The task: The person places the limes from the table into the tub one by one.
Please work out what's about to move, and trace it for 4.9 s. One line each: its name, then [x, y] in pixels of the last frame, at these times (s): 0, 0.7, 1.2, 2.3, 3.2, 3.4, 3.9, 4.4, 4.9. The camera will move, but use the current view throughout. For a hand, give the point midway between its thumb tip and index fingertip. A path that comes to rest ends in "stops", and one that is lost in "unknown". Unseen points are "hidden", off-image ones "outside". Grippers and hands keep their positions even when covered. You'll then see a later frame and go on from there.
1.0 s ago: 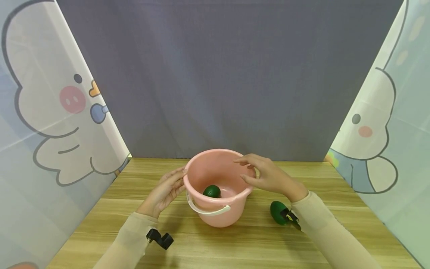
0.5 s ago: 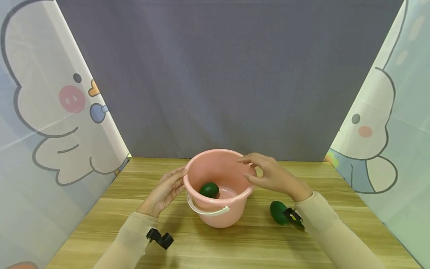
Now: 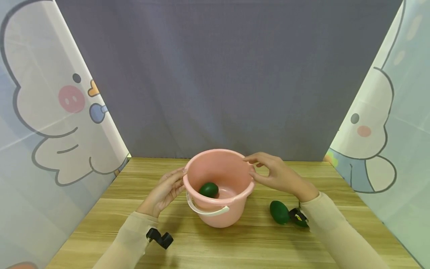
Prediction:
right hand: [247, 171] [259, 171] [269, 174] [280, 187] [278, 200] [278, 202] [277, 206] [276, 211] [274, 218]

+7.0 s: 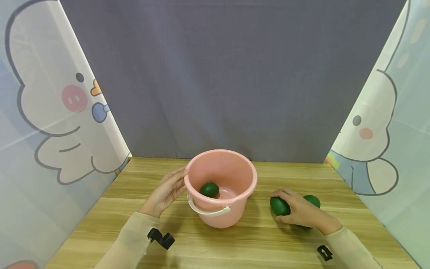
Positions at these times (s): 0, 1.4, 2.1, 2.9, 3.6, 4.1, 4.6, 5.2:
green lime: [280, 207] [283, 194] [283, 190] [283, 186] [282, 183] [280, 179] [277, 176] [275, 173]
right hand: [275, 212] [279, 198] [279, 194] [279, 190] [279, 187] [277, 183] [274, 179] [272, 177]

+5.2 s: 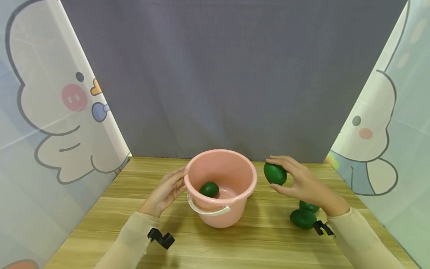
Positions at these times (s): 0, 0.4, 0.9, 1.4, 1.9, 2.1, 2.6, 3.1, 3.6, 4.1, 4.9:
green lime: [275, 173] [271, 172] [266, 170] [263, 168] [256, 167] [253, 167] [247, 168] [242, 169] [239, 171] [235, 172] [230, 190]
right hand: [272, 177] [267, 175] [263, 174] [259, 172] [251, 171] [248, 171] [242, 172] [238, 173] [234, 175] [229, 176] [226, 178]

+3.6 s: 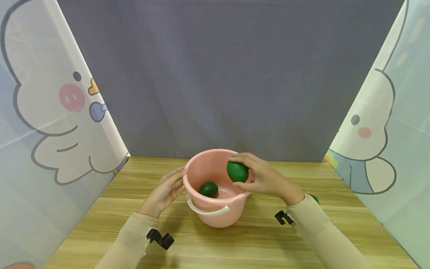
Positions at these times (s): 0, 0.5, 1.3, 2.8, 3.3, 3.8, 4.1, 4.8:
green lime: [238, 171] [234, 172] [228, 190] stops
right hand: [233, 175] [228, 176] [225, 178] [240, 179] [246, 178] [254, 178] [260, 179] [270, 184]

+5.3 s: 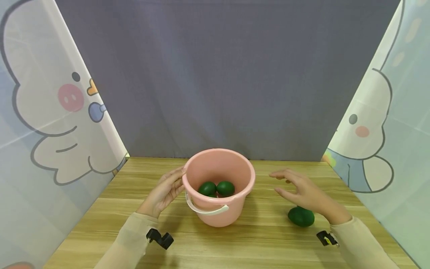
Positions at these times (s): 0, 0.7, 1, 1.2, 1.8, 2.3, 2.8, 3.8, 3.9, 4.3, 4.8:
right hand: [276, 186] [283, 192] [287, 195] [289, 197] [293, 202] [295, 207] [297, 213] [301, 219] [300, 220] [299, 221] [297, 224]

